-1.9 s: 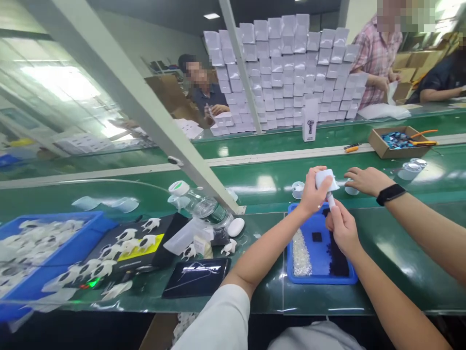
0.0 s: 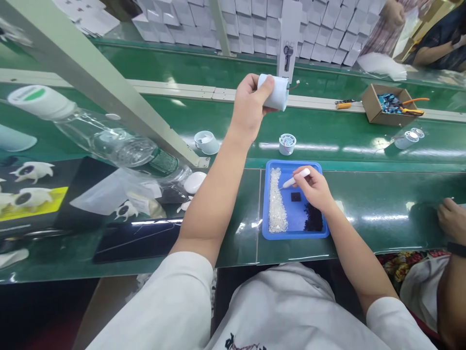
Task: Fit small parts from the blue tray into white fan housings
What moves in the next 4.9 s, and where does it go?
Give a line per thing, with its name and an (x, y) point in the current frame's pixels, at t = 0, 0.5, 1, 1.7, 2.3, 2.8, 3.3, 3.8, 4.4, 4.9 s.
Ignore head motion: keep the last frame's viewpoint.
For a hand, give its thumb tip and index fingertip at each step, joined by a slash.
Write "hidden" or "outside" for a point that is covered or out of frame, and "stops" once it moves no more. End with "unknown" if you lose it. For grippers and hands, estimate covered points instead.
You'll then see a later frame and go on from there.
white pen-shaped screwdriver: (296, 178) (318, 169) (320, 168) (321, 168) (321, 169) (317, 170) (330, 157) (309, 164) (309, 166) (313, 166)
white cylindrical fan housing: (274, 92) (275, 96) (272, 94) (272, 100) (273, 99) (297, 119) (314, 129) (334, 122) (344, 134) (302, 131)
white cylindrical fan housing: (207, 142) (207, 142) (207, 142) (207, 142) (207, 142) (207, 142) (207, 142) (207, 142) (207, 142) (254, 146)
left hand: (271, 75)/(265, 89) (278, 81)/(270, 92) (276, 82)/(268, 91) (280, 83)/(268, 95) (280, 82)/(267, 94) (300, 107)/(291, 112) (312, 125)/(303, 126) (307, 111)/(292, 129) (302, 122)/(291, 137) (303, 143)/(292, 129)
right hand: (292, 175)/(294, 176) (313, 165)/(314, 171) (314, 163)/(317, 170) (315, 163)/(319, 171) (315, 161)/(320, 170) (318, 167)/(316, 168) (330, 158)/(328, 155) (306, 169)/(302, 164) (307, 168)/(293, 169) (310, 166)/(308, 164)

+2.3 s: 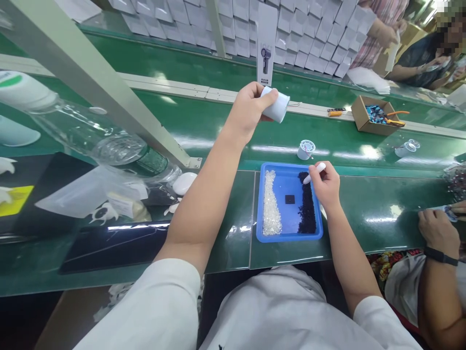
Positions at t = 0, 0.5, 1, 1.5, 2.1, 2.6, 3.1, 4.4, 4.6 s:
white pen-shaped screwdriver: (315, 173) (312, 173) (324, 161) (303, 168) (303, 169) (307, 170) (310, 171) stops
white cylindrical fan housing: (275, 105) (297, 123) (316, 133) (349, 125) (352, 138) (299, 136) (320, 152) stops
white cylindrical fan housing: (206, 142) (206, 142) (206, 142) (206, 142) (206, 142) (251, 148) (272, 151) (275, 115) (275, 111)
left hand: (277, 88)/(265, 98) (296, 113)/(287, 117) (307, 130)/(298, 131) (303, 117)/(288, 133) (298, 127)/(286, 141) (297, 147)/(287, 133) (284, 152)/(282, 149) (276, 123)/(278, 108) (274, 111)/(271, 97)
right hand: (309, 165)/(314, 174) (312, 171)/(310, 171) (324, 162)/(322, 160) (301, 172)/(297, 168) (302, 171)/(288, 172) (304, 170)/(302, 167) (305, 168)/(308, 171) (309, 164)/(310, 169) (310, 163)/(311, 169)

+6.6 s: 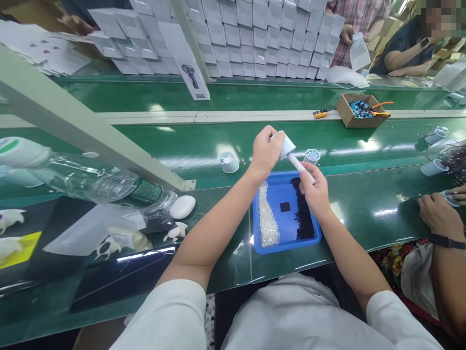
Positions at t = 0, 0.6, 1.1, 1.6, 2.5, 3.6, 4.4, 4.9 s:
white pen-shaped screwdriver: (301, 168) (296, 176) (301, 169) (292, 180) (287, 185) (295, 182) stops
white cylindrical fan housing: (284, 145) (296, 158) (271, 143) (333, 153) stops
white cylindrical fan housing: (228, 162) (228, 162) (228, 162) (249, 162) (240, 140) (244, 143) stops
left hand: (281, 135)/(277, 143) (282, 142)/(276, 158) (280, 147)/(268, 138) (262, 169)/(262, 147) (254, 149)/(254, 135) (258, 151)/(260, 136) (261, 152)/(262, 137) (262, 152)/(264, 137)
right hand: (297, 170)/(296, 169) (295, 172)/(286, 187) (300, 172)/(294, 171) (287, 178)/(289, 180) (282, 181)/(284, 185) (289, 178)/(294, 184) (287, 179)/(292, 185) (289, 177)/(296, 183)

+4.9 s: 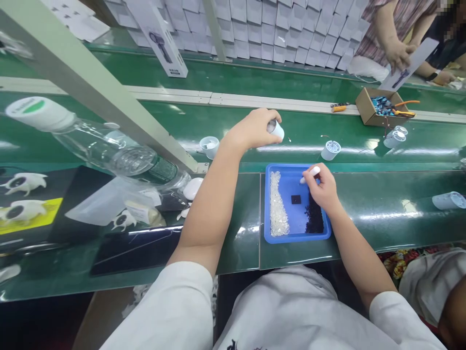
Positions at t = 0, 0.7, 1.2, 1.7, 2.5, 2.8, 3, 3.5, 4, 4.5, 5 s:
white pen-shaped screwdriver: (310, 174) (317, 169) (313, 173) (306, 181) (304, 182) (304, 181) (304, 182) (330, 162) (315, 174) (305, 179) (300, 185)
white cylindrical fan housing: (275, 130) (278, 133) (280, 130) (287, 125) (288, 116) (287, 114) (291, 113) (299, 133) (297, 131) (294, 130) (297, 133)
left hand: (279, 142)/(281, 127) (281, 144)/(283, 129) (283, 142)/(285, 125) (292, 129)/(285, 107) (292, 105)/(273, 106) (288, 100)/(276, 105) (286, 95)/(286, 106) (300, 121)/(290, 127) (298, 119)/(289, 124) (297, 119)/(289, 123) (300, 124)/(291, 126)
right hand: (304, 171)/(310, 178) (312, 163)/(313, 169) (306, 168)/(310, 174) (298, 177)/(305, 182) (297, 177)/(304, 184) (297, 179)/(306, 186) (296, 181)/(304, 188) (333, 165)/(331, 162) (311, 168)/(311, 174) (296, 176)/(302, 182) (291, 186)/(298, 190)

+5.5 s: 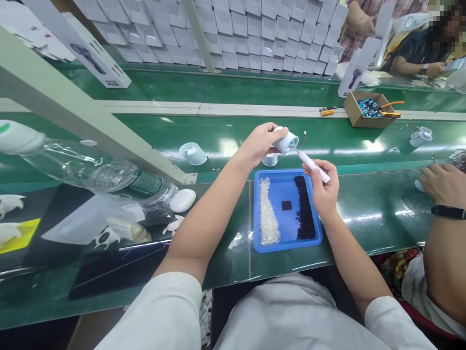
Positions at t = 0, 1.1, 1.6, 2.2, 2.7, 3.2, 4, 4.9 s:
white pen-shaped screwdriver: (313, 166) (304, 169) (296, 177) (286, 186) (286, 186) (288, 188) (292, 186) (300, 192)
white cylindrical fan housing: (286, 141) hidden (263, 152) (294, 151) (322, 150) stops
white cylindrical fan housing: (270, 158) (270, 158) (270, 158) (284, 152) (261, 117) (246, 109) (246, 106) (254, 115)
right hand: (314, 167)/(313, 163) (304, 172)/(291, 168) (291, 176)/(298, 176) (281, 183)/(286, 183) (279, 185)/(285, 186) (281, 185)/(287, 187) (284, 183)/(291, 186) (289, 184)/(300, 193)

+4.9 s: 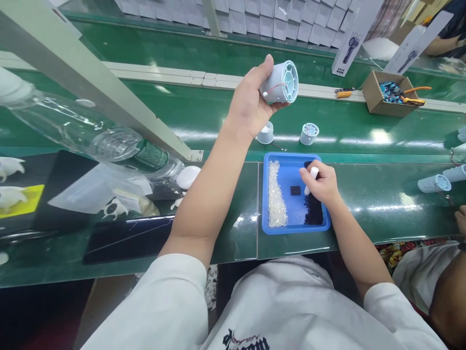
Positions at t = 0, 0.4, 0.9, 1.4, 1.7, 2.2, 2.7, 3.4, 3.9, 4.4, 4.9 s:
white pen-shaped screwdriver: (311, 179) (311, 180) (306, 180) (333, 151) (331, 153) (305, 163) (306, 162) (316, 158) (301, 171) (298, 171) (297, 173)
white cylindrical fan housing: (280, 83) (281, 89) (296, 100) (316, 107) (322, 118) (323, 129) (322, 131) (304, 108) (280, 133) stops
white cylindrical fan housing: (265, 133) (265, 133) (265, 133) (265, 133) (265, 133) (265, 133) (265, 133) (265, 133) (308, 137) (307, 101) (301, 91)
left hand: (269, 54)/(270, 73) (269, 61)/(272, 78) (287, 70)/(286, 93) (307, 99)/(301, 109) (315, 112)/(307, 118) (295, 96)/(287, 129) (287, 101)/(280, 132) (296, 123)/(283, 107) (297, 144)/(300, 140) (298, 106)/(294, 108) (293, 79)/(291, 87)
right hand: (300, 170)/(311, 180) (300, 170)/(310, 181) (296, 172)/(306, 181) (333, 155)/(333, 151) (334, 155)/(330, 150) (300, 167)/(294, 163) (303, 165)/(291, 161) (309, 160)/(308, 154) (296, 165)/(298, 169) (291, 169)/(295, 171) (290, 171)/(295, 172)

